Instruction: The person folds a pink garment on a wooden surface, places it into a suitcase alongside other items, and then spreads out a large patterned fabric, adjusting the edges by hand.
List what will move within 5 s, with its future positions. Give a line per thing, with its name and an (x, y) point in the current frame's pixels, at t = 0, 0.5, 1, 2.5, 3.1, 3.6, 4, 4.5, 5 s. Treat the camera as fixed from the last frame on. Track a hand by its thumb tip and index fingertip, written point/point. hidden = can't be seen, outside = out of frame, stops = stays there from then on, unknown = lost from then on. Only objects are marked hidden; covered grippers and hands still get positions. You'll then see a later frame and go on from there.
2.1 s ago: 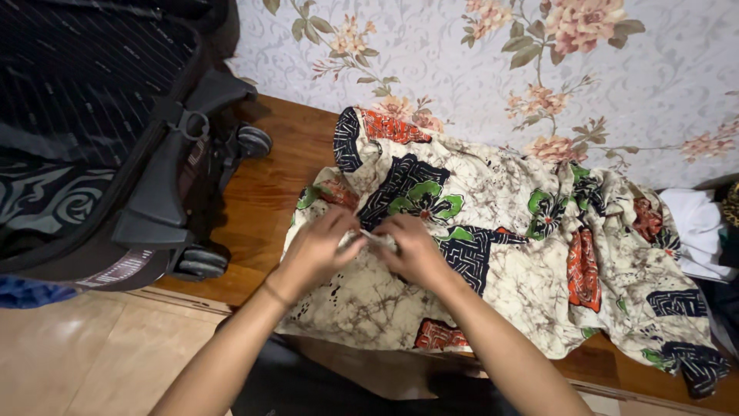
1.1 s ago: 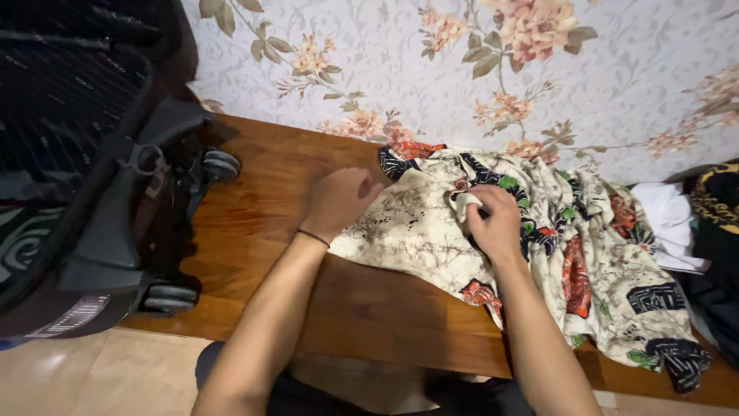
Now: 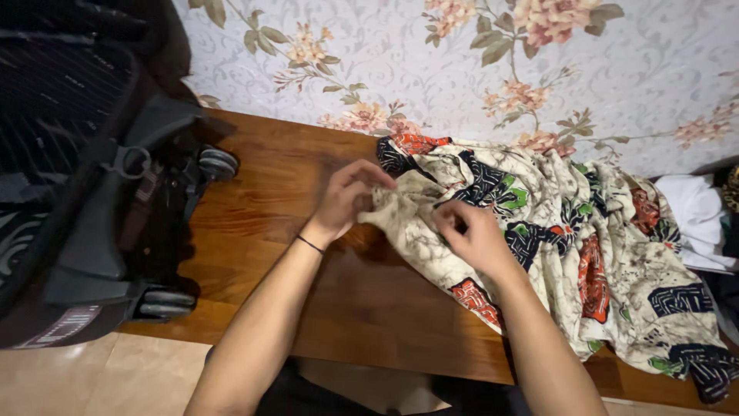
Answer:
left hand: (376, 191)/(385, 182) (377, 198)/(398, 176) (386, 205)/(395, 183) (427, 205)/(424, 198) (414, 189)/(408, 186) (426, 202)/(421, 195) (415, 191)/(413, 190) (434, 220)/(441, 204) (421, 197)/(421, 186)
right hand: (442, 224)/(440, 218) (475, 192)/(470, 194) (467, 199)/(468, 193) (466, 206)/(465, 198) (454, 213)/(457, 203) (450, 216)/(450, 211) (465, 207)/(467, 197) (460, 215)/(459, 205) (465, 207)/(472, 199)

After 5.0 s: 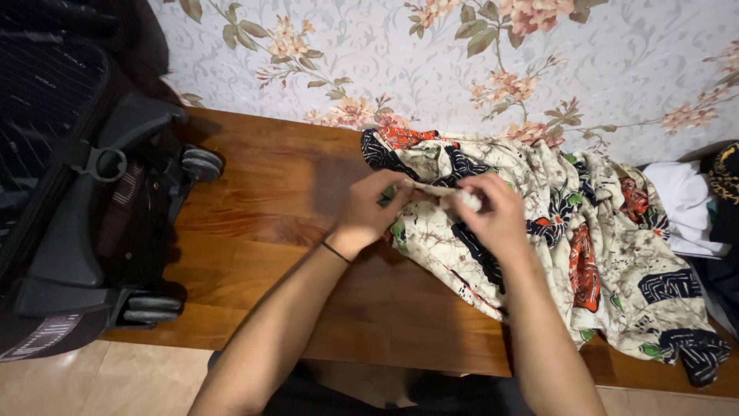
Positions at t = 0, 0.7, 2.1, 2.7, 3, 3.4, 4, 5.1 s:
left hand: (406, 188)/(405, 177) (397, 176)/(398, 170) (419, 197)/(417, 193) (394, 182)/(395, 175) (393, 175)/(393, 166) (388, 171)/(385, 161) (422, 206)/(424, 192) (421, 207)/(421, 194)
right hand: (451, 197)/(458, 188) (453, 201)/(450, 191) (462, 195)/(461, 188) (508, 171)/(512, 169) (523, 164)/(528, 163) (533, 162)/(538, 163) (427, 214)/(430, 198) (434, 206)/(436, 200)

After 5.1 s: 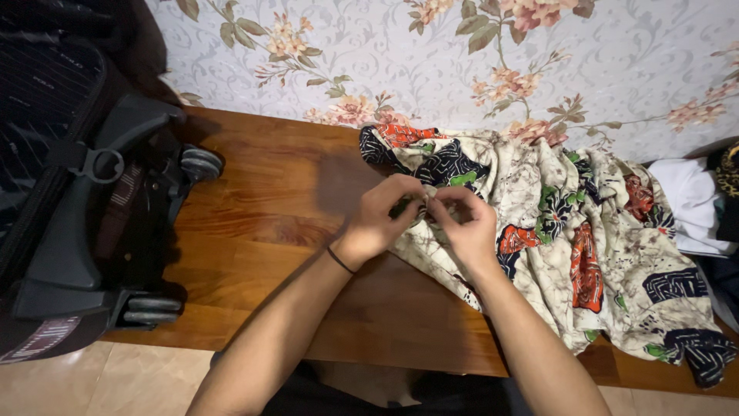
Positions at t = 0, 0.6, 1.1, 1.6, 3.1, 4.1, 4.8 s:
left hand: (421, 206)/(422, 193) (423, 199)/(426, 186) (424, 202)/(424, 189) (423, 203)/(420, 191) (418, 195)/(417, 182) (353, 148)/(350, 140) (308, 135)/(306, 125)
right hand: (434, 204)/(437, 199) (433, 203)/(432, 193) (433, 206)/(429, 196) (430, 208)/(427, 196) (412, 228)/(417, 203) (437, 225)/(437, 217) (475, 203)/(473, 191)

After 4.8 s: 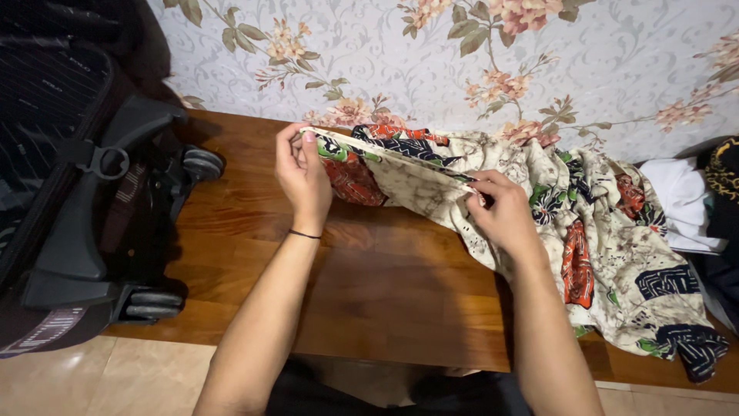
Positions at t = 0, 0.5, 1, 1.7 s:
left hand: (309, 134)/(307, 125) (282, 127)/(278, 119) (264, 124)/(259, 115) (191, 58)/(186, 53)
right hand: (471, 200)/(470, 189) (473, 200)/(473, 192) (464, 216)/(460, 205) (471, 223)/(481, 224)

